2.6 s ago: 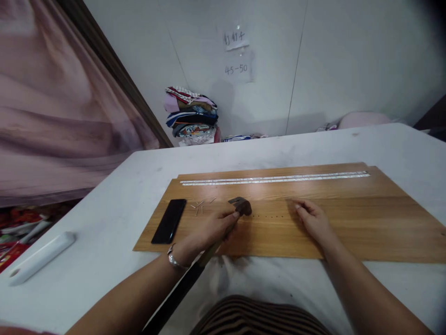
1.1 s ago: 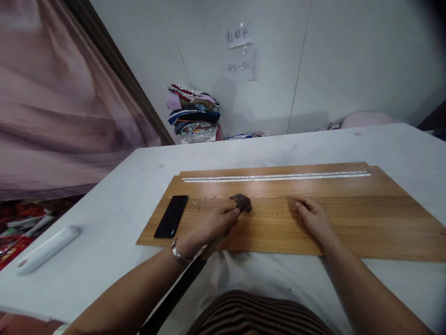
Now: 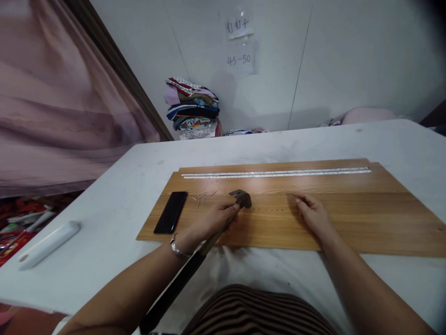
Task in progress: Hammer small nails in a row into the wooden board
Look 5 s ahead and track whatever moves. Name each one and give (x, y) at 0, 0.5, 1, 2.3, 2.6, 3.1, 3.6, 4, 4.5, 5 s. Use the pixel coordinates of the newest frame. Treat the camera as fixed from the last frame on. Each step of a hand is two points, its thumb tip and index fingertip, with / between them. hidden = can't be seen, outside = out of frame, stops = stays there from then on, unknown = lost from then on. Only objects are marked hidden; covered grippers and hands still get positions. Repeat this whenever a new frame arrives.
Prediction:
claw hammer with yellow and black handle: (203, 251) (204, 252) (201, 251) (298, 217) (303, 221) (308, 234) (307, 234) (304, 233) (304, 233) (299, 237)
left hand: (241, 206)/(238, 219) (240, 206)/(237, 219) (241, 203)/(238, 215) (248, 180)/(251, 189) (217, 204)/(219, 206) (220, 209)/(221, 210) stops
right hand: (296, 201)/(290, 195) (296, 200)/(290, 196) (296, 201)/(290, 196) (267, 190)/(265, 187) (269, 196)/(264, 198) (270, 215)/(257, 207) (271, 216)/(257, 206) (270, 215)/(258, 208) (269, 216)/(257, 208) (265, 218)/(250, 205)

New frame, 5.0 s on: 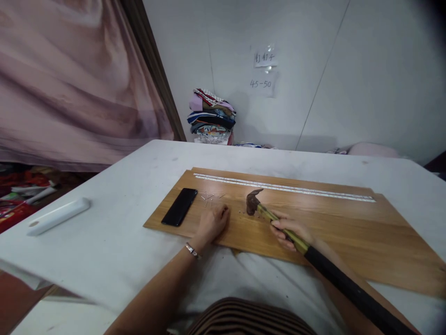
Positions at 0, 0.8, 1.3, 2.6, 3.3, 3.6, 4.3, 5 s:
claw hammer with yellow and black handle: (303, 248) (299, 251) (299, 256) (294, 263) (295, 266) (293, 265) stops
right hand: (273, 224)/(258, 211) (270, 225)/(262, 217) (273, 226)/(268, 219) (272, 230)/(262, 215) (271, 232)/(263, 216) stops

